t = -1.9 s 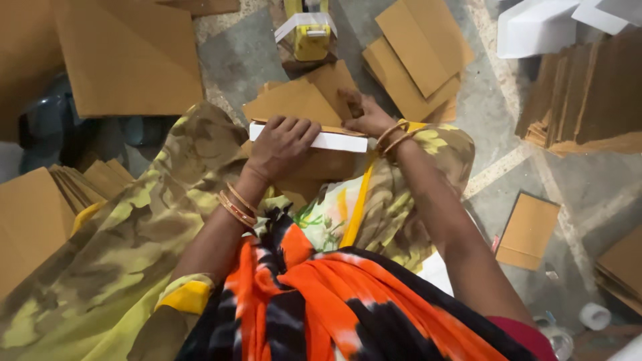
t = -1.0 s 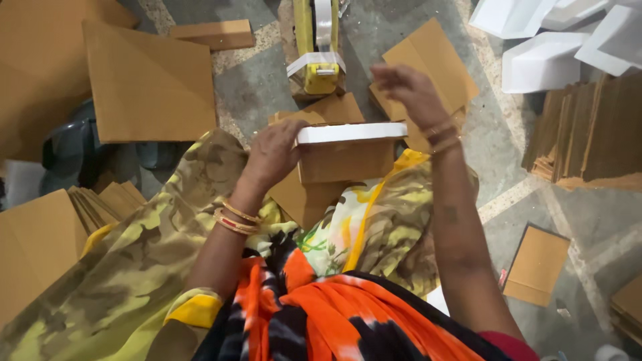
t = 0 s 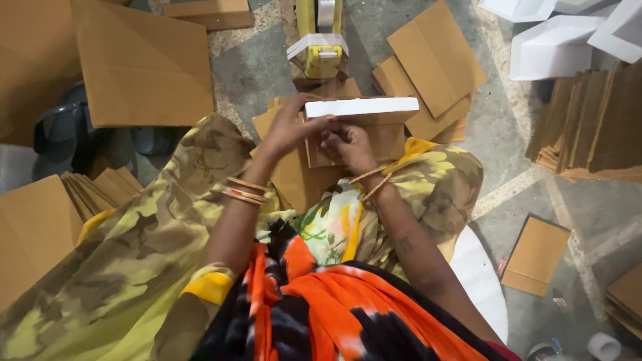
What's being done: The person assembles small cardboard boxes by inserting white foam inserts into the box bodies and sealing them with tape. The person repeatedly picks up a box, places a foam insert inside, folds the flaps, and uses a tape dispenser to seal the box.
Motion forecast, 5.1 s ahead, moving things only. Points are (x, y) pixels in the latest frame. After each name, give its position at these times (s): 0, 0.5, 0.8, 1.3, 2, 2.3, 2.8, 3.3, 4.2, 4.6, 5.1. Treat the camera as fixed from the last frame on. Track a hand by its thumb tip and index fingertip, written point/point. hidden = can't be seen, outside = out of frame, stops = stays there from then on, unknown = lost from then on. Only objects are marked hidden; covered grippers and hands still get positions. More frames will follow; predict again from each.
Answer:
white foam insert wrapped in cardboard: (361, 119) (358, 122) (362, 127) (362, 137) (363, 143) (344, 142) hidden hidden hidden hidden hidden
white foam insert: (517, 8) (517, 8) (517, 8) (517, 8) (517, 8) (517, 8) (517, 8) (517, 8) (324, 148) (313, 156) (313, 178)
large brown cardboard sheet: (299, 178) (299, 178) (299, 178) (299, 178) (299, 178) (299, 178) (299, 178) (299, 178) (302, 122) (299, 124) (299, 132)
left hand: (328, 122)/(320, 101) (327, 131)/(316, 101) (325, 133)/(315, 96) (324, 144)/(316, 121) (331, 153)/(325, 127) (309, 148)/(299, 125) (194, 96)/(172, 78) (293, 135)/(276, 94) (279, 121)/(265, 97) (274, 118)/(279, 95) (271, 157)/(257, 136)
right hand: (328, 136)/(326, 137) (348, 109)/(355, 94) (332, 81)/(342, 35) (326, 106)/(338, 74) (326, 96)/(339, 74) (407, 94)/(413, 81) (451, 81)/(459, 75) (531, 22)/outside (385, 148)/(370, 125) (363, 160)/(345, 135) (359, 177)/(338, 160)

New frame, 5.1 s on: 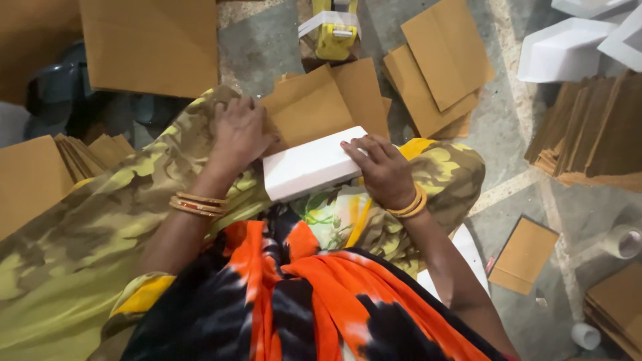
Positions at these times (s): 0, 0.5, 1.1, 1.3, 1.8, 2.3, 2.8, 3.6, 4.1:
white foam insert: (315, 162) (316, 168) (312, 176) (310, 188) (308, 188) (312, 189) (312, 152) (318, 140) (320, 138)
large brown cardboard sheet: (306, 112) (306, 101) (316, 99) (306, 122) (298, 122) (293, 105) (321, 103) (330, 107) (329, 105)
left hand: (275, 137)/(262, 114) (270, 84)/(270, 74) (297, 135)/(291, 108) (286, 110)/(274, 85) (279, 124)/(268, 72) (266, 85)/(252, 48) (299, 96)/(290, 71) (308, 136)/(314, 106) (305, 127)/(315, 104)
right hand: (364, 162)/(345, 143) (368, 174)/(347, 155) (360, 187)/(344, 166) (359, 193)/(342, 173) (351, 201)/(338, 182) (355, 206)/(341, 189) (365, 164)/(347, 139) (356, 123)/(356, 110) (352, 116)/(359, 101)

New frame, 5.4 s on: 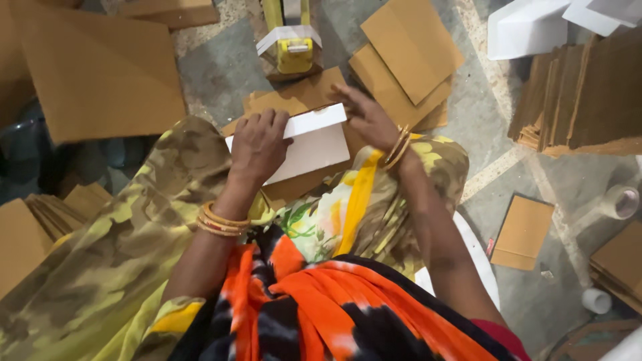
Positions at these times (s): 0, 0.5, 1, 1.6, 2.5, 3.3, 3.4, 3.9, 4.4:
white foam insert: (301, 140) (303, 137) (300, 135) (296, 118) (286, 116) (273, 102) stops
small creased brown cardboard sheet: (411, 46) (417, 33) (387, 66) (290, 158) (289, 150) (272, 137) stops
left hand: (291, 140)/(283, 121) (294, 138)/(286, 117) (293, 137)/(289, 113) (296, 139)/(290, 107) (281, 132)/(277, 103) (269, 110)/(269, 93) (270, 109)/(269, 94) (274, 118)/(268, 94) (265, 112)/(268, 96)
right hand: (353, 118)/(344, 79) (407, 70)/(417, 43) (399, 121)/(394, 96) (318, 178)/(302, 148) (305, 126)/(321, 96) (319, 83)/(317, 85) (316, 118)/(313, 117) (323, 110)/(334, 101) (312, 79)/(321, 37)

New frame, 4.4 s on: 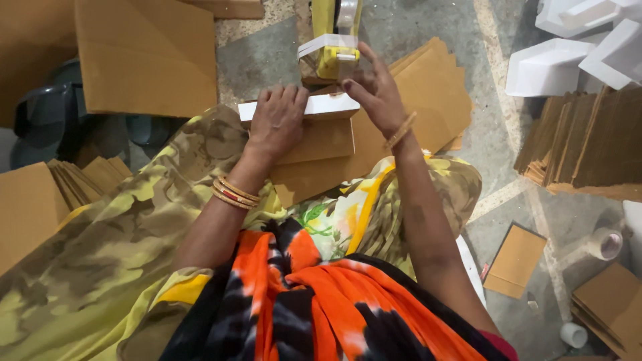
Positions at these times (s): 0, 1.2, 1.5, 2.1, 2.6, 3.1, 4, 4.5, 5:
white foam insert: (309, 105) (316, 121) (313, 117) (350, 119) (367, 110) (365, 111) (369, 121) (362, 134) (358, 134)
small creased brown cardboard sheet: (311, 139) (315, 152) (315, 151) (341, 149) (356, 141) (359, 143) (357, 150) (354, 160) (350, 162)
left hand: (296, 113)/(303, 98) (312, 128)/(317, 109) (303, 126)/(309, 105) (302, 129)/(307, 101) (322, 116)/(329, 95) (341, 121)/(330, 100) (337, 129)/(335, 104) (336, 147)/(333, 118) (328, 148)/(330, 125)
right hand: (348, 88)/(362, 49) (343, 137)/(350, 108) (343, 133)/(355, 115) (373, 50)/(367, 53) (332, 134)/(329, 129) (329, 137)/(324, 135) (342, 89)/(372, 40) (330, 112)/(342, 80) (327, 107)/(336, 86)

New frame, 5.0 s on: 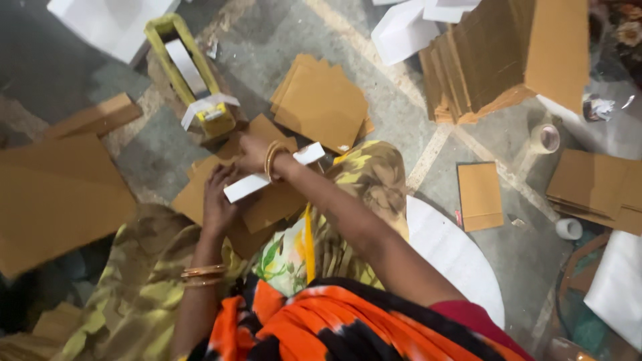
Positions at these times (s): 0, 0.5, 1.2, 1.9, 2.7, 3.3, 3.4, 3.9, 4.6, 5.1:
white foam insert: (273, 172) (273, 164) (212, 178) (209, 173) (212, 172) (217, 182) (225, 192) (231, 194) (254, 162) (253, 165)
small creased brown cardboard sheet: (278, 200) (273, 194) (233, 202) (229, 201) (233, 200) (233, 207) (237, 215) (240, 221) (265, 191) (262, 193)
left hand: (252, 198)/(242, 178) (244, 184)/(218, 158) (206, 189)/(200, 171) (205, 184)/(202, 171) (208, 190)/(201, 169) (212, 192)/(209, 177) (217, 198)/(216, 184) (231, 201)/(223, 188) (208, 195)/(201, 176) (213, 195)/(208, 176)
right hand: (232, 163)/(233, 142) (272, 174)/(255, 152) (285, 154)/(290, 133) (254, 176)/(253, 175) (264, 159)/(251, 121) (244, 148)/(235, 111) (256, 161)/(244, 126) (276, 165)/(269, 148) (298, 138)/(286, 133) (241, 98)/(243, 103)

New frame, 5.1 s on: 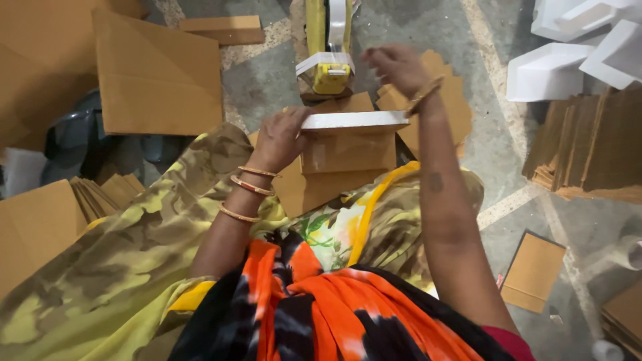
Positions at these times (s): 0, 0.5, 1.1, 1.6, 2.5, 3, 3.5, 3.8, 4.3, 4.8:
white foam insert: (353, 120) (364, 109) (367, 115) (367, 117) (365, 140) (371, 146) (346, 134) hidden hidden hidden
small creased brown cardboard sheet: (349, 150) (356, 140) (361, 144) (356, 147) (356, 168) (357, 172) (338, 167) hidden hidden hidden
left hand: (304, 133)/(309, 113) (316, 116)/(320, 101) (334, 126)/(326, 105) (328, 131)/(325, 106) (327, 152)/(315, 134) (342, 158)/(337, 118) (318, 148)/(311, 124) (132, 104)/(129, 77) (291, 68)/(288, 58) (301, 102)/(297, 93)
right hand: (371, 52)/(368, 59) (330, 136)/(326, 131) (329, 143)/(330, 139) (334, 90)/(345, 51) (343, 121)/(349, 107) (366, 161)/(362, 136) (392, 127)/(400, 105) (453, 96)/(446, 91) outside outside

